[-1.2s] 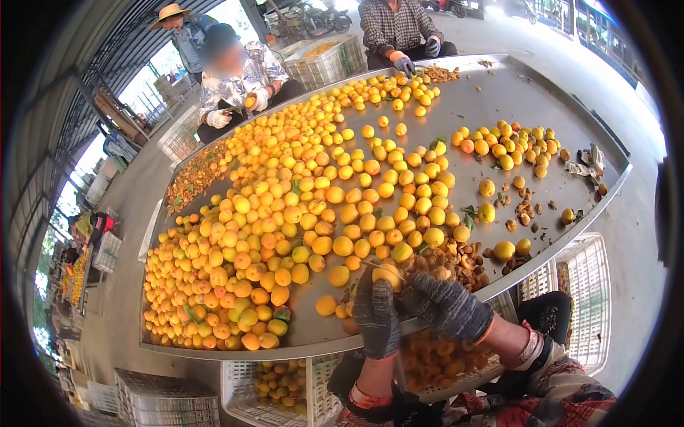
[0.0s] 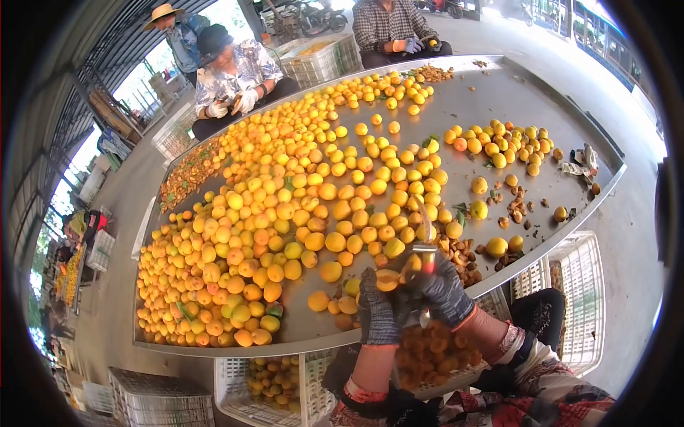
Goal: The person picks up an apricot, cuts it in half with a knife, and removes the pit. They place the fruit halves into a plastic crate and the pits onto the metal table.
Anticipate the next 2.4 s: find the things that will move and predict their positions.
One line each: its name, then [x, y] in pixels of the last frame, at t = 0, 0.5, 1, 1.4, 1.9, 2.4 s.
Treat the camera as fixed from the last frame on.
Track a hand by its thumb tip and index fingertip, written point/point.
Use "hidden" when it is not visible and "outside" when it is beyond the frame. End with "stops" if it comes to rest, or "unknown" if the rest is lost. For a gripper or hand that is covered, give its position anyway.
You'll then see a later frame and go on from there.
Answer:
curved-blade knife: [425, 252] [461, 252] [441, 265] [465, 226] [445, 228] [421, 227]
yellow-orange apricot: [389, 279] [435, 267] [387, 275] [399, 288] [395, 287] [389, 280]
left hand: [373, 273]/[383, 268] [423, 299]/[410, 274] [373, 282]/[385, 266] [380, 276]/[394, 271] [400, 282]/[384, 273] [362, 256]/[381, 260]
right hand: [417, 278]/[409, 260] [458, 276]/[446, 260] [435, 274]/[429, 266] [442, 232]/[432, 221] [412, 237]/[410, 229] [414, 217]/[409, 214]

